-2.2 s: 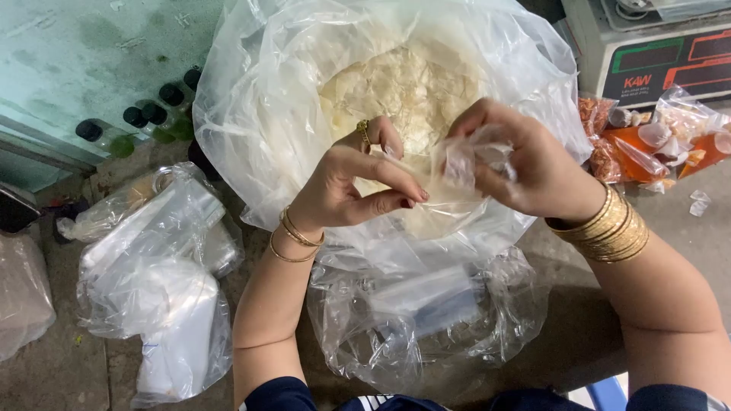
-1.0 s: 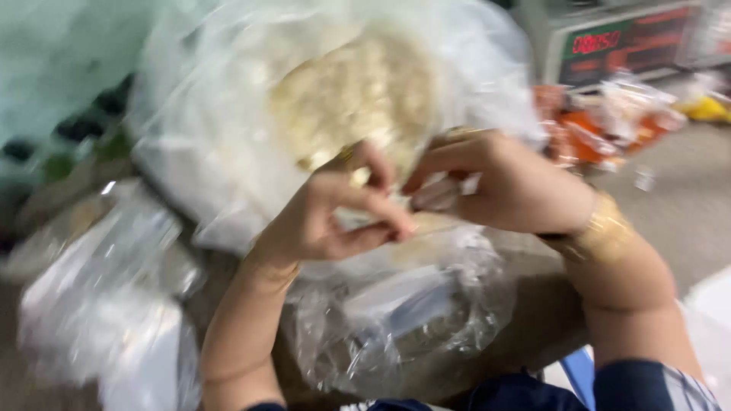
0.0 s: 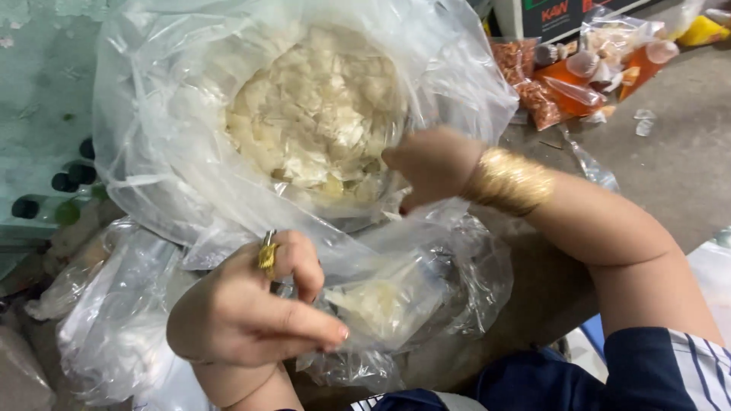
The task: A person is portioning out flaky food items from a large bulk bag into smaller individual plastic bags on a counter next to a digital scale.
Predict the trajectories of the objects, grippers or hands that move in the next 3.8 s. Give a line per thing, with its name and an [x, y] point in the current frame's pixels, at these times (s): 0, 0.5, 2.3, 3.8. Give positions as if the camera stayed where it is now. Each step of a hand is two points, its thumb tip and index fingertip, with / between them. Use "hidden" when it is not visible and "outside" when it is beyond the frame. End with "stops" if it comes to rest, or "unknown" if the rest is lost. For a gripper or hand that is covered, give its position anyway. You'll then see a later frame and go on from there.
small clear plastic bag: [377, 303] [342, 289] hidden hidden
left hand: [317, 349]/[343, 333] [310, 256]/[323, 240] [411, 292]/[401, 244] [306, 164]/[332, 162]
right hand: [402, 214]/[401, 172] [393, 146]/[392, 142] unknown

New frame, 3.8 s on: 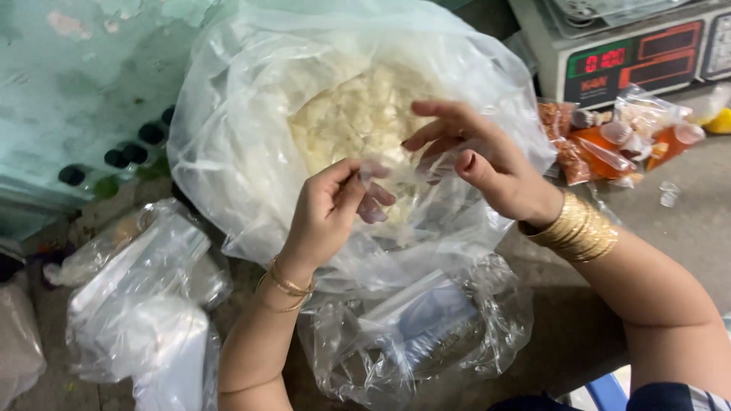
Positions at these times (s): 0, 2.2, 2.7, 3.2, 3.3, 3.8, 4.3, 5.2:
small clear plastic bag: [394, 183] [379, 271] [389, 272] [396, 266] [394, 264] [396, 272] [401, 271] [402, 261]
left hand: [367, 172]/[387, 174] [353, 271]/[355, 275] [365, 277]/[364, 281] [374, 273]/[373, 278] [375, 272]/[374, 276] [382, 279]/[378, 283] [383, 283]/[378, 286] [385, 267]/[385, 267]
right hand: [453, 162]/[418, 118] [398, 176]/[372, 141] [384, 134]/[380, 126] [407, 124]/[409, 81] [405, 126]/[410, 84] [402, 121]/[435, 95] [429, 81]/[422, 66] [425, 215]/[408, 179]

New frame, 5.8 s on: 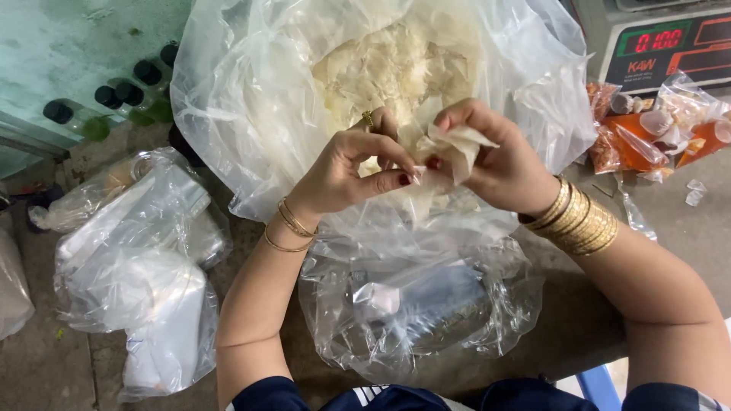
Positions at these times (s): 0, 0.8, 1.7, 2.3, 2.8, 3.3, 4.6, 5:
small clear plastic bag: [432, 211] [439, 216] [429, 227] [464, 250] [410, 178] [388, 160] [438, 224] [441, 230]
handful of pale rice paper flakes: [451, 148] [443, 172] hidden hidden hidden hidden hidden hidden
left hand: [410, 182]/[415, 173] [409, 194]/[416, 187] [414, 250]/[427, 133] [442, 280]/[496, 189] [430, 217]/[441, 204] [377, 183]/[342, 194] [432, 252]/[452, 224] [437, 259]/[454, 227]
right hand: [433, 170]/[436, 134] [449, 172]/[464, 199] [459, 251]/[471, 239] [505, 260]/[490, 229] [629, 72]/[624, 32] [447, 163]/[438, 152] [469, 144]/[468, 86] [466, 128]/[449, 113]

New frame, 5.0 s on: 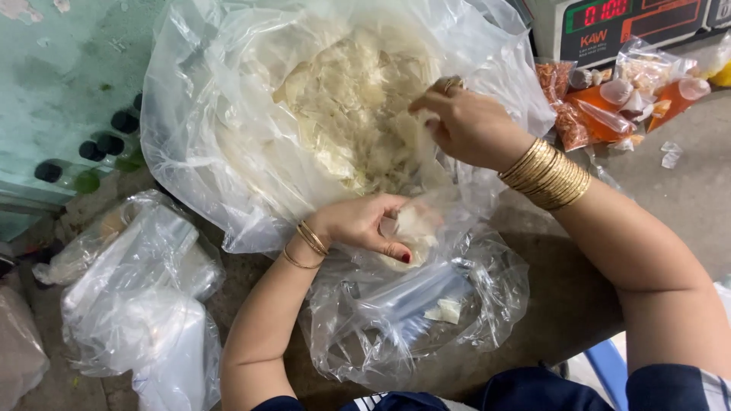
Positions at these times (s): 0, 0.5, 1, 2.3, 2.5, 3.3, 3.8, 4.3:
small clear plastic bag: [413, 231] [416, 225] [403, 226] [396, 220] [398, 220] [392, 222] [383, 222] [373, 231]
handful of pale rice paper flakes: hidden [404, 147] [473, 80] [472, 113] [431, 144] [451, 146] [410, 145] [394, 169]
left hand: [412, 260]/[428, 226] [416, 255]/[419, 229] [404, 238]/[428, 210] [398, 229]/[417, 212] [398, 230]/[414, 209] [394, 222]/[425, 180] [387, 177]/[381, 139] [356, 211]/[347, 205]
right hand: [428, 127]/[410, 116] [416, 169]/[409, 141] [484, 81]/[477, 64] [477, 122]/[499, 109] [444, 152]/[455, 141] [472, 136]/[456, 142] [433, 145]/[428, 142] [432, 153]/[418, 150]

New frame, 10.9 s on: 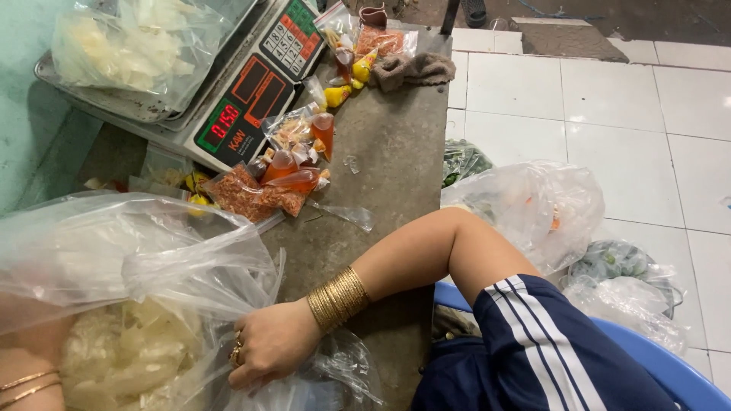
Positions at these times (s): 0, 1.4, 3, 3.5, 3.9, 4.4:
handful of pale rice paper flakes: hidden hidden [95, 371] outside outside outside
right hand: [248, 395]/[244, 376] [248, 391]/[246, 369] [121, 313]/[128, 299] [111, 392]/[34, 383] [135, 322]/[120, 306] [97, 399]/[85, 396]

